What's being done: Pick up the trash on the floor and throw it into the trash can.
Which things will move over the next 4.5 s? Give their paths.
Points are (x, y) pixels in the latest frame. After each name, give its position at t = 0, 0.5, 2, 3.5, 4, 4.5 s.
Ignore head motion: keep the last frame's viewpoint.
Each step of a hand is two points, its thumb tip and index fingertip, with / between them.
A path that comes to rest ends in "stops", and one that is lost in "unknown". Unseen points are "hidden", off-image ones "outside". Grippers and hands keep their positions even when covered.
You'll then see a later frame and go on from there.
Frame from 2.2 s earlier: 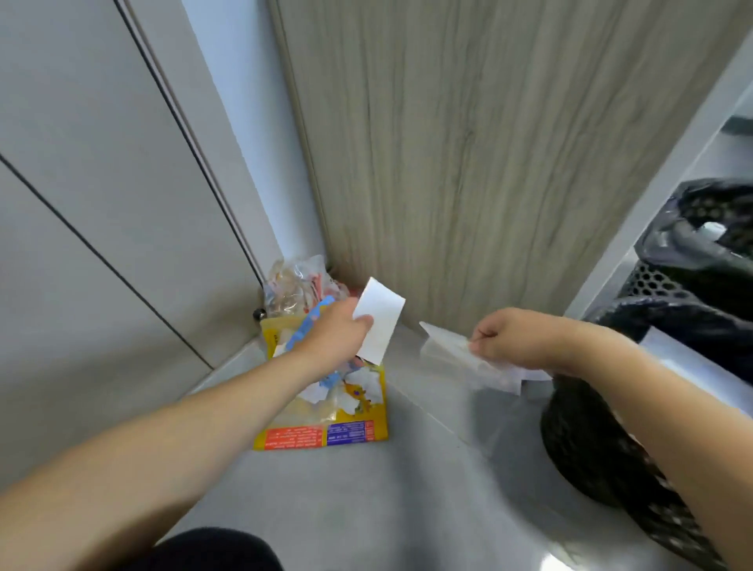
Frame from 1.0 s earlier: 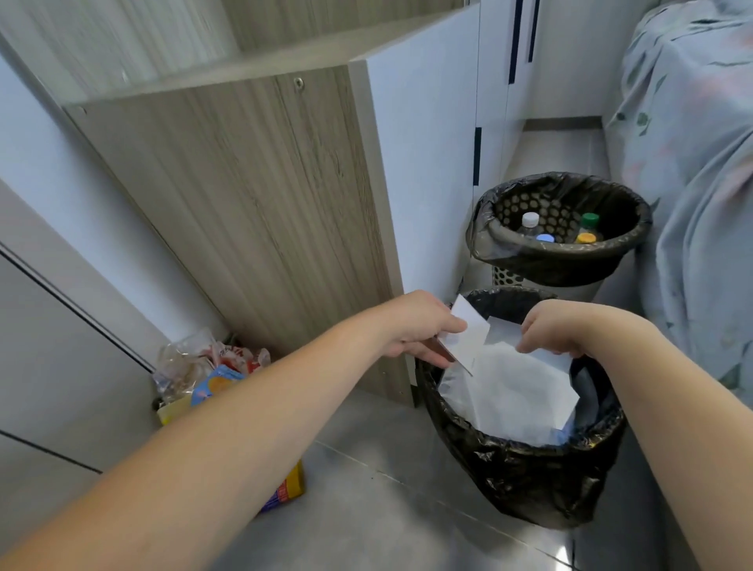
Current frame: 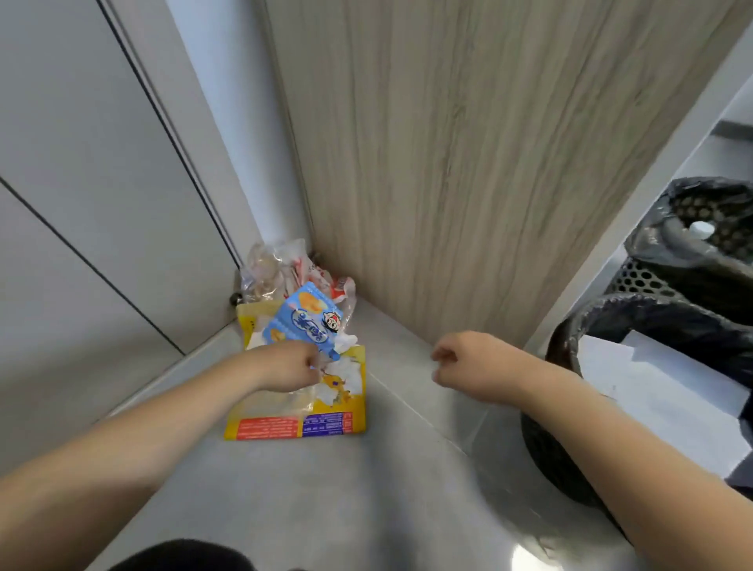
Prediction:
blue snack bag: (306, 320) (306, 320) (340, 308) (653, 396) (672, 378) (700, 394)
white die-cut cardboard piece: (259, 341) (259, 341) (270, 334) outside (710, 408) hidden
left hand: (317, 373)/(309, 376) (255, 364)/(246, 344) (273, 342)/(271, 332) (686, 278)/(676, 273) (649, 371)/(624, 347) (533, 310)/(534, 318)
right hand: (437, 369)/(430, 354) (328, 349)/(341, 329) (362, 304)/(358, 308) (745, 400)/(725, 394) (738, 404)/(739, 403) (578, 332)/(565, 331)

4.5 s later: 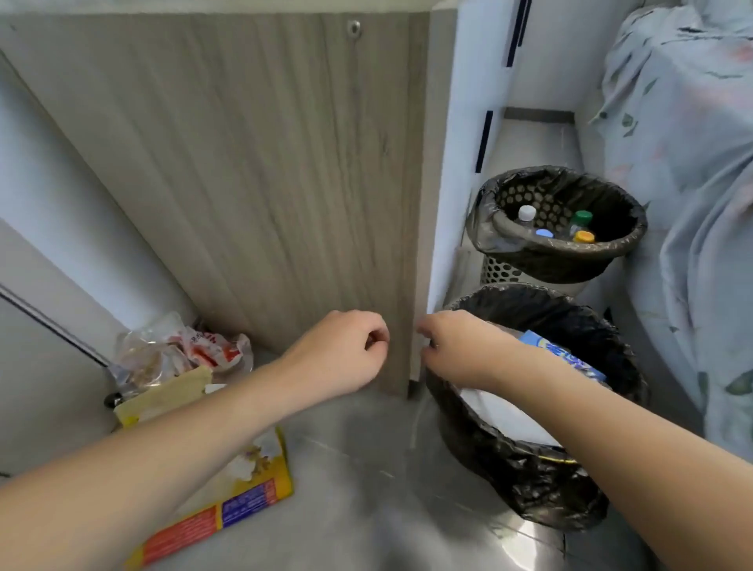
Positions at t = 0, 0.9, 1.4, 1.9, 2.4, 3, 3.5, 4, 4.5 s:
translucent zip bag: (170, 466) (170, 466) (146, 443) (79, 387) (294, 317) (505, 333) (503, 351) (497, 372) (497, 372)
crumpled white tissue: (229, 400) (229, 400) (202, 392) (158, 374) (349, 341) (620, 336) (603, 322) (619, 285) (619, 285)
left hand: (382, 338)/(387, 344) (163, 450)/(149, 450) (125, 452)/(122, 454) (58, 403)/(82, 399) (256, 301)/(277, 312) (476, 338)/(484, 337) (496, 368)/(511, 372) (474, 323)/(469, 276) (427, 363)/(432, 361)
right hand: (429, 343)/(424, 343) (232, 409)/(235, 378) (228, 385)/(236, 386) (213, 359)/(206, 355) (388, 343)/(376, 352) (580, 349)/(575, 358) (543, 370)/(532, 370) (539, 342)/(525, 305) (480, 356)/(473, 351)

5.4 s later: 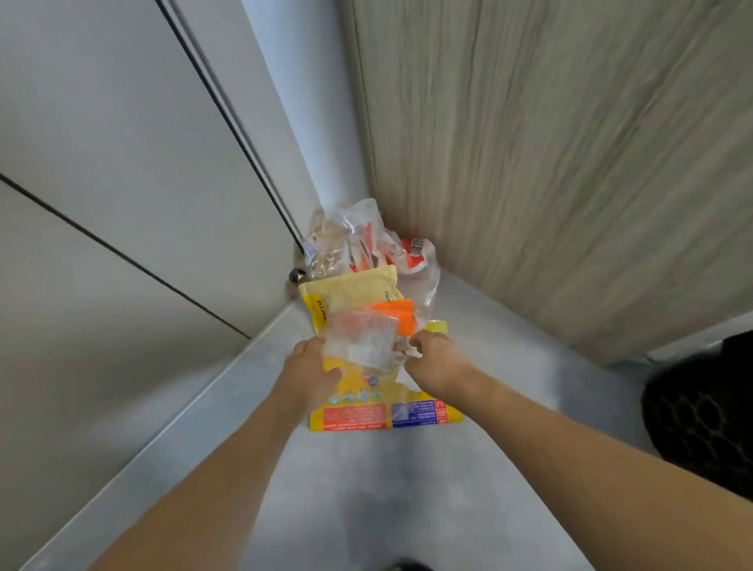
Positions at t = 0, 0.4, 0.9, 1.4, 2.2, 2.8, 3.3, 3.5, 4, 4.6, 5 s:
small shiny clear wrapper: (360, 337) (360, 337) (311, 335) (308, 332) (407, 269) outside outside outside outside outside hidden
clear plastic bag: (374, 386) (374, 386) (374, 386) (355, 398) (522, 315) outside outside outside outside stops
left hand: (338, 367)/(320, 337) (347, 355)/(318, 340) (311, 368)/(313, 375) (309, 371)/(311, 376) (353, 309)/(363, 311) outside outside outside outside (530, 389)/(504, 362) (327, 402)/(322, 385)
right hand: (414, 356)/(411, 342) (413, 382)/(417, 365) (400, 372)/(407, 363) (391, 379)/(392, 382) (596, 247)/(565, 258) outside outside outside outside (734, 388)/(688, 358) (465, 382)/(462, 367)

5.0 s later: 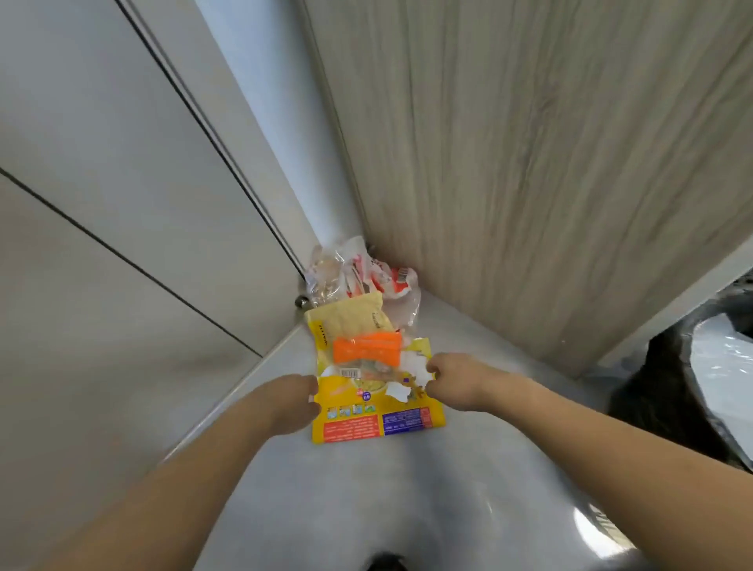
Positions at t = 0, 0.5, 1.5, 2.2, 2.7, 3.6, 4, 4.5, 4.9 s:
orange and clear wrapper: (367, 356) (357, 363) (377, 385) (392, 366) (434, 343) outside stops
pale yellow pouch: (348, 319) (348, 319) (348, 319) (336, 344) (371, 331) outside outside outside outside
left hand: (316, 402)/(314, 391) (358, 436)/(330, 392) (359, 427)/(329, 382) (336, 373)/(322, 334) (358, 325)/(369, 326) outside outside outside outside
right hand: (427, 384)/(429, 374) (381, 366)/(384, 340) (392, 406)/(400, 366) (387, 377)/(396, 364) (450, 345)/(462, 358) outside outside outside outside

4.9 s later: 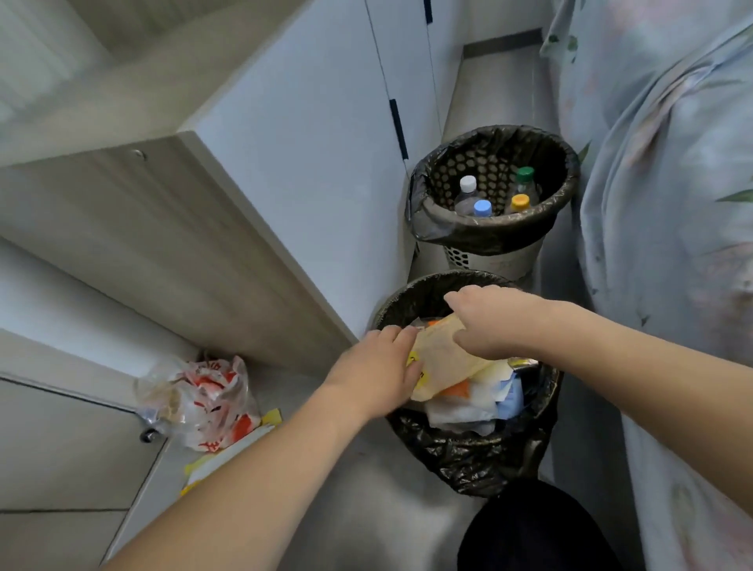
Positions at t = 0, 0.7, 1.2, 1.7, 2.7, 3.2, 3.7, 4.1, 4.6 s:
large yellow printed bag: (229, 453) (229, 453) (229, 453) (226, 495) (271, 462) (293, 474) (265, 469) (246, 478) (275, 470)
red and white plastic bag: (200, 403) (200, 403) (200, 403) (200, 403) (227, 408) (244, 421) (169, 464) (153, 459) (150, 423)
left hand: (422, 358)/(416, 329) (170, 519)/(172, 492) (200, 494)/(183, 464) (209, 483)/(195, 461) (239, 427)/(244, 407) (258, 439)/(264, 415) (168, 480)/(163, 478) (135, 472)/(126, 467) (111, 437)/(110, 436)
right hand: (460, 327)/(452, 306) (223, 458)/(234, 431) (252, 460)/(269, 410) (266, 454)/(265, 442) (300, 408)/(301, 404) (325, 420)/(329, 411) (311, 402)/(316, 396) (289, 394)/(302, 384) (377, 342)/(380, 345)

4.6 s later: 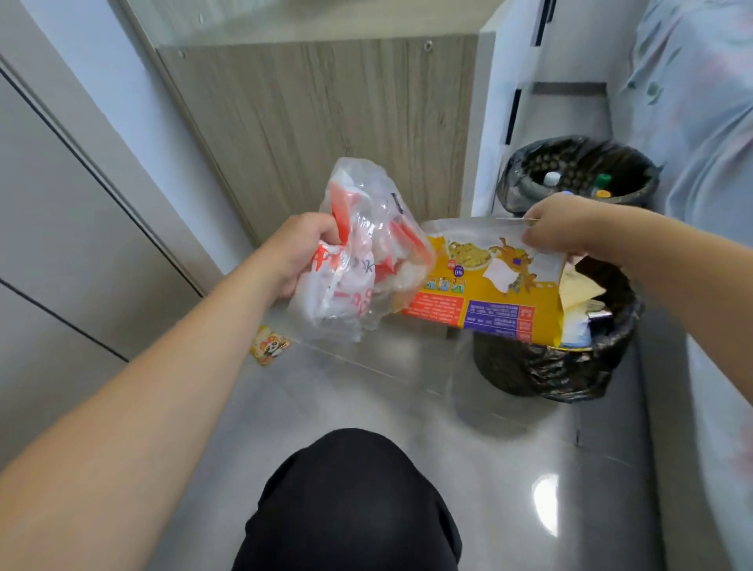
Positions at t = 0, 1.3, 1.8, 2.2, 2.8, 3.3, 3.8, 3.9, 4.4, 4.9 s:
large yellow printed bag: (485, 283) (626, 289) (621, 309) (609, 302) (599, 313) (599, 313) (599, 313) (599, 313) hidden hidden
red and white plastic bag: (362, 251) (536, 225) (537, 259) (535, 290) (526, 309) (530, 302) (568, 290) (568, 290) (568, 290) hidden
left hand: (340, 249)/(337, 249) (556, 211)/(562, 219) (565, 242)/(568, 251) (559, 292)/(562, 289) (551, 335)/(544, 297) (555, 337)/(541, 292) (453, 291)/(461, 278) (417, 297)/(423, 284) (298, 362)/(280, 342) (274, 347)/(272, 336)
right hand: (535, 236)/(528, 245) (676, 273)/(664, 261) (638, 276)/(648, 256) (621, 273)/(617, 263) (568, 296)/(557, 258) (577, 290)/(595, 259) (512, 300)/(491, 275) (474, 316)/(458, 293) (347, 342)/(344, 321) (351, 376)/(352, 345)

